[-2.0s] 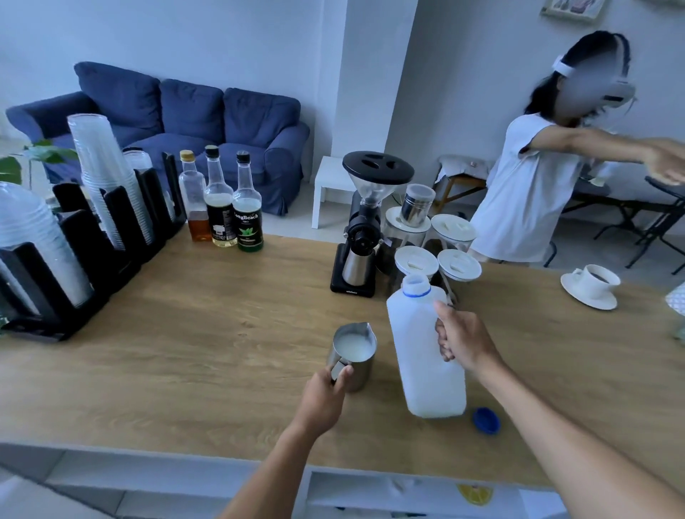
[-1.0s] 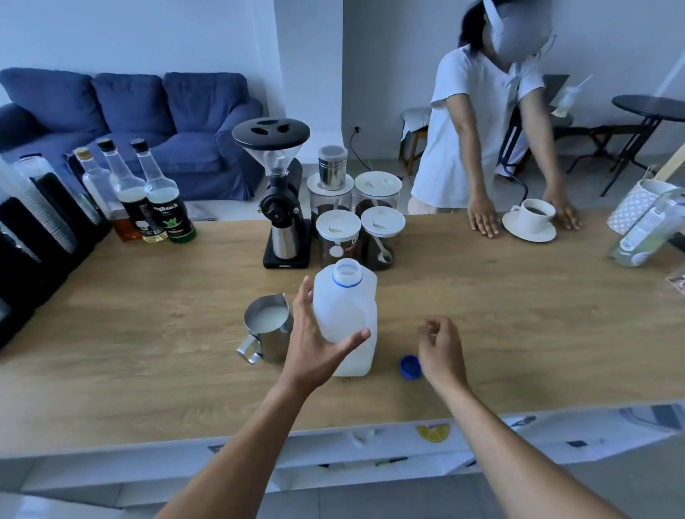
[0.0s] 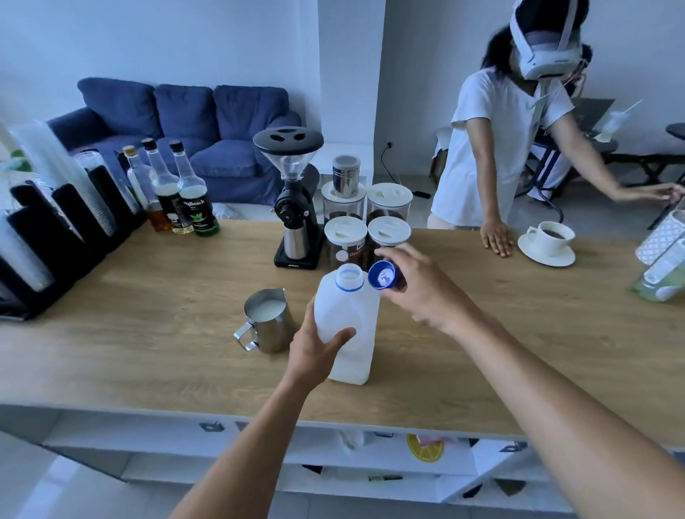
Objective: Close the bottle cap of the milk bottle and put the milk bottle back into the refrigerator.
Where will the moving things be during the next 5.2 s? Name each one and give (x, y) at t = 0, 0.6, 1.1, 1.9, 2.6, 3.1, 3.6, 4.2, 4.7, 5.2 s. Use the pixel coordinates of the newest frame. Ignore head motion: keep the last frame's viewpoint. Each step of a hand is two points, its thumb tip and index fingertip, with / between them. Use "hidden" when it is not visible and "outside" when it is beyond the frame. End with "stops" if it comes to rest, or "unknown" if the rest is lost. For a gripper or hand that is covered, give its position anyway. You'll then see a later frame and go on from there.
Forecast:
white plastic milk bottle: (348, 326) (352, 335) (352, 337) (352, 339) (349, 342) (350, 344) (348, 344) (364, 352) outside hidden
blue bottle cap: (383, 275) (353, 281) (350, 283) (346, 283) (342, 287) (341, 286) (348, 294) (392, 292) outside hidden
left hand: (353, 330)/(328, 296) (357, 337)/(333, 298) (354, 339)/(333, 299) (352, 341)/(335, 299) (351, 342)/(335, 305) (350, 343)/(337, 309) (353, 346)/(337, 305) (377, 357)/(372, 320) outside unknown
right hand: (380, 288)/(373, 250) (354, 289)/(333, 269) (350, 288)/(338, 269) (325, 291)/(350, 279) (328, 286)/(311, 273) (332, 280)/(318, 264) (338, 257)/(338, 260) (388, 350)/(389, 366) outside unknown

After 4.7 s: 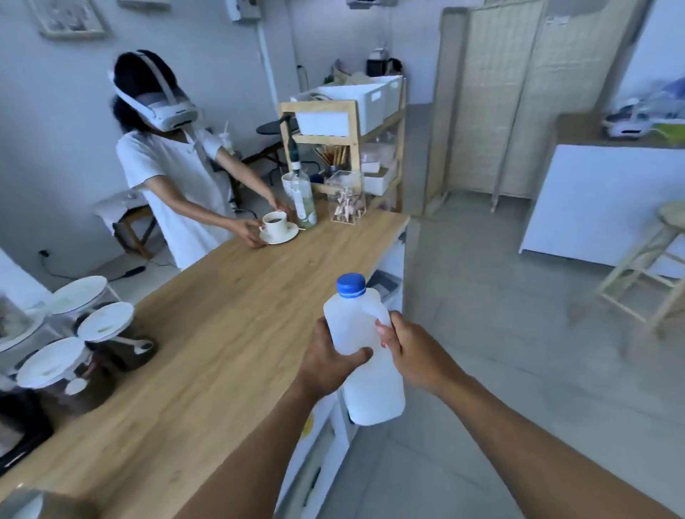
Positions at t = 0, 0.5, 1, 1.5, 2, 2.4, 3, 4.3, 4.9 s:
white plastic milk bottle: (364, 353) outside outside outside outside outside outside hidden hidden
blue bottle cap: (351, 284) outside outside hidden outside outside outside hidden hidden
left hand: (377, 351)/(358, 319) outside outside outside outside outside outside unknown
right hand: (390, 326)/(391, 334) outside outside unknown

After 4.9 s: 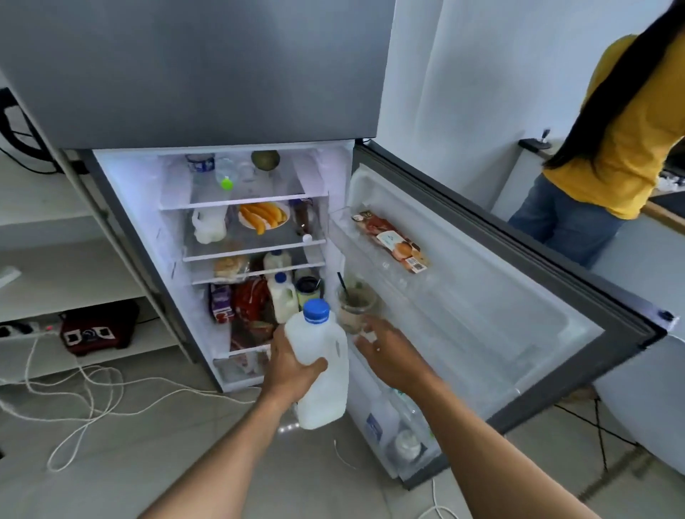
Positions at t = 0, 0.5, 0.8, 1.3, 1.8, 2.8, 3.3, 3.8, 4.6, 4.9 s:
white plastic milk bottle: (319, 366) (337, 366) (332, 358) (365, 364) (370, 376) (342, 346) hidden hidden hidden hidden
blue bottle cap: (316, 310) (338, 340) (322, 346) (366, 354) (375, 368) (352, 339) hidden hidden hidden hidden
gray lower refrigerator door: (471, 316) (471, 316) (471, 316) (471, 316) (471, 316) (471, 316) (419, 320) (401, 340) (286, 293) (277, 263)
left hand: (327, 365)/(294, 329) (338, 374)/(324, 341) (343, 364)/(314, 352) (377, 366)/(353, 355) (369, 388)/(355, 356) (330, 285)/(329, 287) (497, 347)/(476, 350) (404, 354)/(398, 359) (102, 126)/(87, 67) (102, 105)/(87, 34)
right hand: (353, 337)/(356, 323) (355, 349)/(362, 345) (382, 350)/(381, 341) (383, 350)/(378, 343) (375, 354)/(372, 347) (357, 338)/(355, 346) (586, 294)/(593, 257) (542, 307)/(522, 312) (187, 271)/(165, 214) (146, 221)/(137, 197)

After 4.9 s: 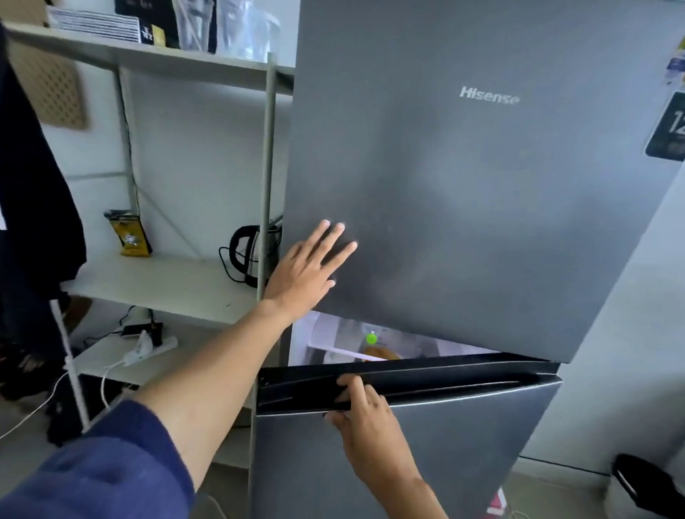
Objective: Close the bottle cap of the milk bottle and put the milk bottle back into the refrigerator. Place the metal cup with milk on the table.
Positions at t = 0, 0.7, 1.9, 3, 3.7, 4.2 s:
gray lower refrigerator door: (401, 449) (416, 433) hidden hidden hidden hidden
right hand: (331, 404)/(332, 376) (323, 348)/(320, 338) outside unknown

